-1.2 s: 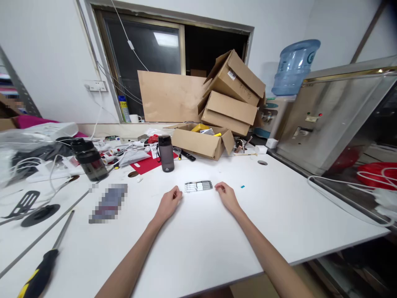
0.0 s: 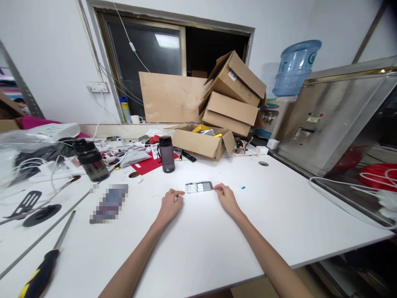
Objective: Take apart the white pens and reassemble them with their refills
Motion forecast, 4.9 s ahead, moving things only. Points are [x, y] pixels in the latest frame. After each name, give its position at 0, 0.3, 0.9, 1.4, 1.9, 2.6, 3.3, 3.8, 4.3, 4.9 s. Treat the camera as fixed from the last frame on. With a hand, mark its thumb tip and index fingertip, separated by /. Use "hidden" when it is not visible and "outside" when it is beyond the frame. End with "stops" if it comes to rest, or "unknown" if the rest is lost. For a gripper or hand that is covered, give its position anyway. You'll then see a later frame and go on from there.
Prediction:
left hand: [180, 197]/[185, 194] [179, 196]/[184, 194] [184, 195]/[188, 190] [193, 196]/[192, 193] [193, 194]/[195, 194] [193, 195]/[195, 203] [192, 193]/[193, 200] stops
right hand: [219, 190]/[214, 189] [219, 190]/[214, 189] [219, 189]/[216, 183] [211, 192]/[210, 189] [209, 194]/[207, 199] [211, 194]/[207, 201] [206, 195]/[204, 194] stops

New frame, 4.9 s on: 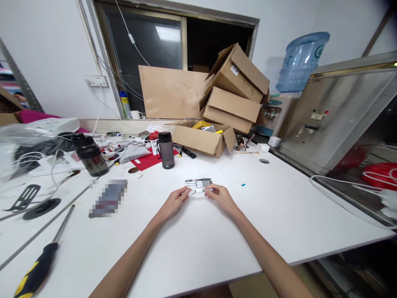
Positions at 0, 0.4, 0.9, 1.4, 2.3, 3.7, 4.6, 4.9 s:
right hand: [206, 190]/[204, 192] [207, 189]/[206, 188] [213, 182]/[210, 181] [219, 179]/[217, 179] [223, 177]/[221, 181] [219, 179]/[218, 180] stops

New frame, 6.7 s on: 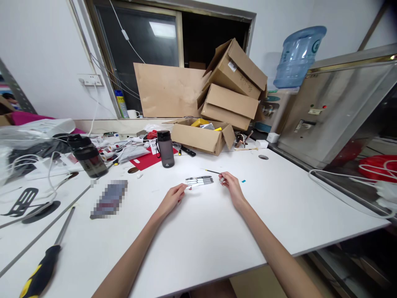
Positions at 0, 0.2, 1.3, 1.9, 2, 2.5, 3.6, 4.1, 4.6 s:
thin black pen refill: [213, 172] [213, 172] [213, 177] [211, 177] [212, 177] [211, 177] [213, 179] [212, 180] [208, 182]
right hand: [223, 173]/[220, 178] [223, 174]/[219, 178] [219, 177]/[218, 177] [220, 178]/[217, 176] [220, 178]/[217, 176] [219, 176]/[218, 178] [221, 175]/[220, 184] [221, 175]/[220, 184] [217, 178]/[217, 185]

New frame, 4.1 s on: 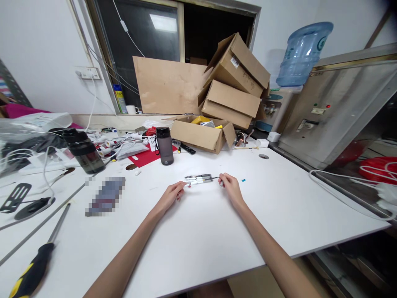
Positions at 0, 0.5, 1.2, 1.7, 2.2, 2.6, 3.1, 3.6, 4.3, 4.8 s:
left hand: [186, 183]/[187, 191] [186, 183]/[188, 190] [189, 187]/[192, 191] [188, 185]/[191, 188] [187, 185]/[190, 188] [188, 185]/[191, 188] [189, 186]/[192, 190] [190, 188]/[193, 189] stops
right hand: [220, 174]/[220, 183] [216, 177]/[216, 184] [209, 184]/[209, 189] [218, 176]/[213, 177] [216, 177]/[215, 175] [213, 179]/[212, 178] [208, 185]/[207, 183] [207, 185]/[206, 183] [208, 185]/[205, 183] [210, 182]/[206, 185]

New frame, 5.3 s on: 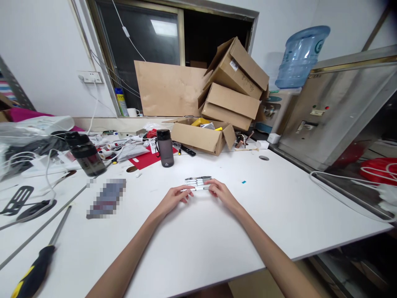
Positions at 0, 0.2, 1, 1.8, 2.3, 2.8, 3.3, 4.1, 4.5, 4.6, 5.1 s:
white retractable pen: [199, 188] [199, 188] [199, 188] [195, 190] [186, 197] [211, 186] stops
right hand: [210, 185]/[205, 186] [210, 184]/[205, 187] [210, 184]/[205, 188] [206, 192]/[201, 194] [193, 178]/[192, 182] [210, 166]/[208, 170] [215, 167]/[216, 171] [220, 167]/[220, 169] stops

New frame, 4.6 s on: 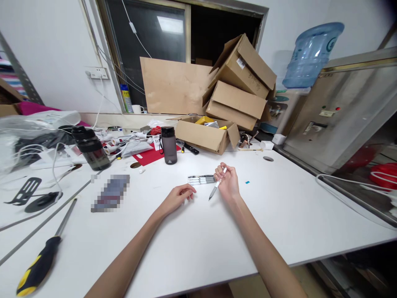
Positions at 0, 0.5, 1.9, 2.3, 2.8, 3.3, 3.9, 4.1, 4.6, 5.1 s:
white retractable pen: [217, 184] [218, 184] [199, 179] [194, 187] [201, 187] [201, 202] [201, 207] stops
left hand: [193, 191]/[196, 194] [193, 192]/[196, 194] [192, 186]/[195, 185] [195, 186]/[195, 187] [190, 189]/[190, 189] [189, 207]/[191, 205] [188, 213]/[192, 209] [188, 214]/[192, 209] [189, 193]/[190, 187] [188, 184]/[189, 181]
right hand: [225, 165]/[225, 167] [226, 165]/[225, 167] [207, 176]/[207, 175] [195, 188]/[193, 187] [213, 186]/[211, 188] [213, 202]/[211, 202] [213, 205]/[210, 205] [218, 187]/[215, 191] [222, 180]/[218, 178] [220, 184]/[215, 180]

